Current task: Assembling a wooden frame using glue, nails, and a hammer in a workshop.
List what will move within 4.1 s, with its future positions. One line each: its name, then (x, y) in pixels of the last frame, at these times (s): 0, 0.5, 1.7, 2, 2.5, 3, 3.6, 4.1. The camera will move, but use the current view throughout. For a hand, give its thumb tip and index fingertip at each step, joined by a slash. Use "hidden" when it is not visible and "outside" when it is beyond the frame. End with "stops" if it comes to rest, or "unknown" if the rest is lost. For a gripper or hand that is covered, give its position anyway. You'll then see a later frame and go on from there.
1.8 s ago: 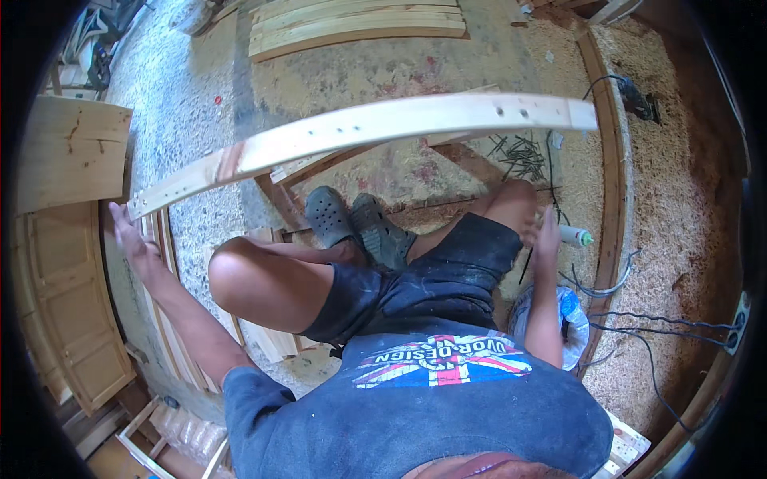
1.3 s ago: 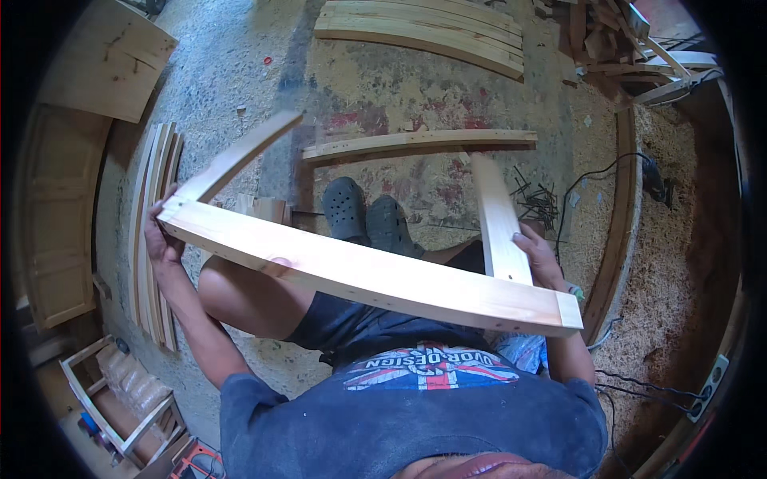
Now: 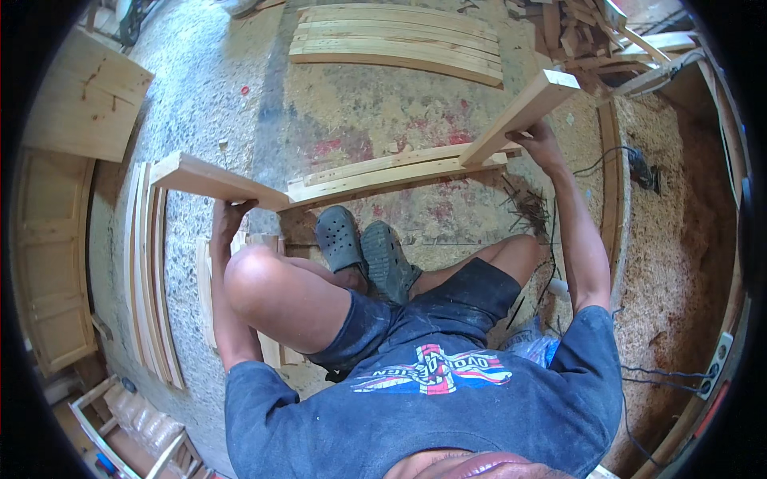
U-shaped wooden frame: (389, 180) (428, 187) (281, 267) (262, 258) (257, 254) (295, 224) (404, 182) (409, 183)
white glue bottle with green nozzle: (558, 289) (558, 289) (337, 131) (120, 133) (125, 140) (155, 119) (637, 83) (646, 98)
left hand: (255, 203)/(248, 189) (199, 181)/(163, 166) (223, 162)/(150, 182) (231, 160)/(171, 163) (237, 153)/(171, 163) (240, 148)/(185, 151) (207, 171)/(166, 179) (201, 173)/(158, 183)
right hand: (509, 137)/(512, 121) (563, 230)/(568, 218) (572, 37)/outside (171, 46)/(145, 64) (153, 74)/(133, 104) (264, 11)/(222, 37) (640, 72)/(620, 55) (647, 85)/(629, 70)

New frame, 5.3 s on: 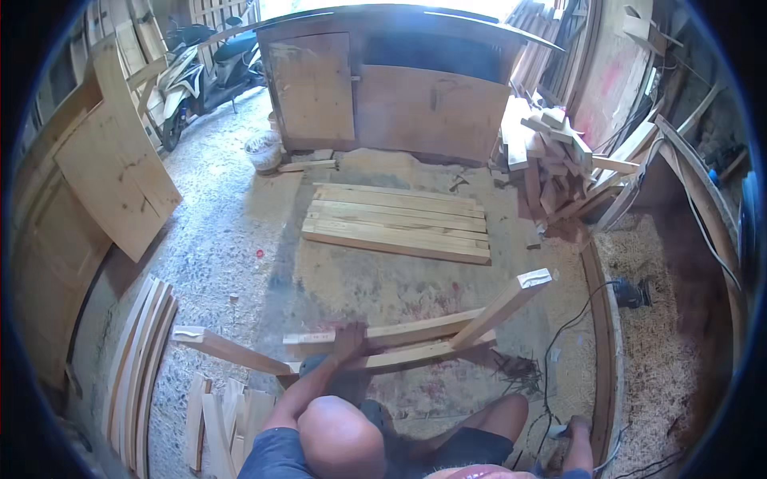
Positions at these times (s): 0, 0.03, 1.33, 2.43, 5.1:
U-shaped wooden frame: (389, 359) (389, 359) (373, 377) (325, 395) (412, 344)
long wooden rail: (389, 334) (391, 330) (585, 296) (346, 232) (308, 206)
left hand: (369, 337)/(358, 323) (369, 331)/(361, 318) (220, 314)/(218, 301) (222, 297)/(213, 288) (172, 284)/(174, 273)
right hand: (564, 434)/(573, 424) (568, 429)/(577, 419) (572, 327)/(588, 289) (399, 269)/(351, 200) (535, 322)/(536, 314)

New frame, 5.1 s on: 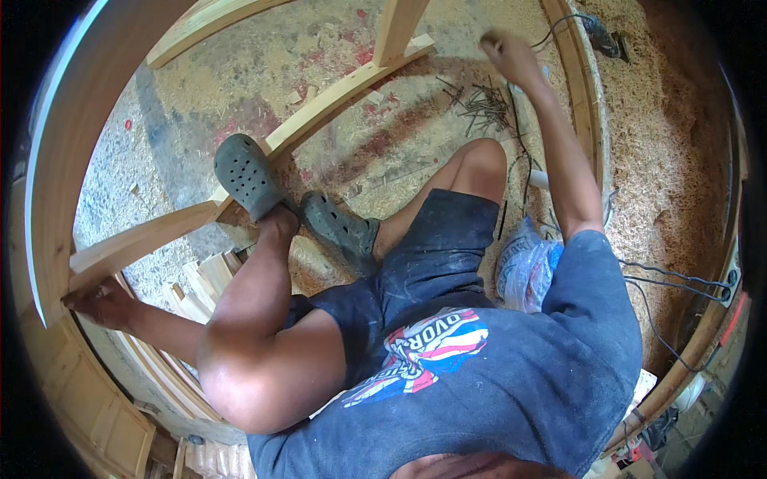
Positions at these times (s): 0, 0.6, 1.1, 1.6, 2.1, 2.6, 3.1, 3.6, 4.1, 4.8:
U-shaped wooden frame: (318, 110) (330, 101) (323, 101) (326, 99) (322, 99) (284, 140) (206, 254) (190, 266) (227, 243) (330, 100)
long wooden rail: (102, 60) (92, 47) (97, 30) (102, 17) (105, 18) (200, 3) (86, 131) (68, 152) (95, 131) (119, 40)
steel nail: hidden hidden hidden hidden hidden outside (38, 297) (40, 283) (53, 288) hidden
left hand: (66, 289)/(64, 273) (65, 238)/(65, 222) (70, 223)/(73, 206) (75, 212)/(80, 196) (80, 220)/(83, 203) (103, 276)/(86, 270) (79, 250)/(68, 236) (79, 253)/(66, 237) (78, 255)/(68, 240) (174, 126)/(178, 101)
right hand: (483, 45)/(481, 35) (485, 83)/(480, 76) (486, 125)/(482, 118) (498, 88)/(495, 86) (508, 78)/(500, 71) outside unknown

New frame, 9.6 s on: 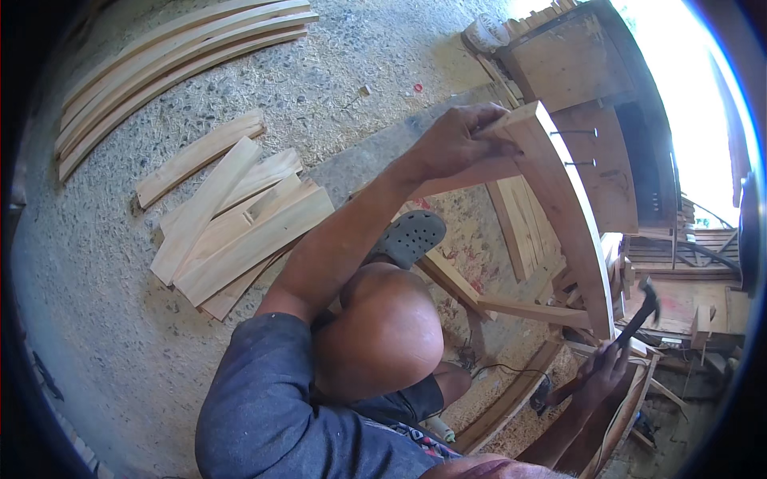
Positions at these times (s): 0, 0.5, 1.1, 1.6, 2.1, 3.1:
U-shaped wooden frame: (443, 273) (446, 262) (449, 264) (454, 262) (463, 265) (459, 274)
claw hammer with red grip: (621, 341) (629, 219) (709, 255) (718, 284) (712, 313) (590, 202)
right hand: (616, 347)/(622, 334) (627, 242)/(637, 215) (701, 263)/(715, 241) (709, 275)/(709, 261) (717, 304)/(721, 283) (659, 253)/(668, 236)

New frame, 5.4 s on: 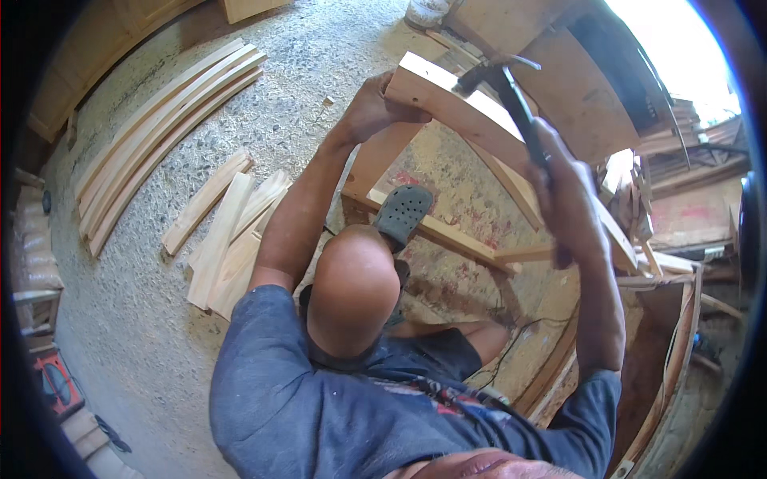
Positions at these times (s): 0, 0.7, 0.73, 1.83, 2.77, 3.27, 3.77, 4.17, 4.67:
U-shaped wooden frame: (443, 234) (455, 247) (462, 248) (520, 251) (483, 233) (478, 230) (527, 250) (487, 246) (479, 244)
long wooden rail: (521, 146) (545, 164) (552, 169) (553, 143) (558, 172) (549, 162) (549, 151) (523, 106) (526, 87)
claw hammer with red grip: (530, 138) (530, 269) (516, 278) (424, 330) stops
left hand: (428, 125)/(426, 90) (426, 111)/(426, 91) (424, 105)/(424, 88) (384, 168)/(379, 131) (491, 160)/(483, 131) (492, 149)/(488, 125) (482, 131)/(484, 105) (449, 95)/(449, 77) (448, 77)/(445, 61)
right hand: (535, 168)/(539, 124) (515, 277)/(522, 254) (495, 283)/(501, 265) (658, 177)/(639, 162) (568, 197)/(567, 177) (567, 192)/(569, 159) (620, 268)/(636, 260) (513, 322)/(515, 319) (501, 319)/(503, 314)

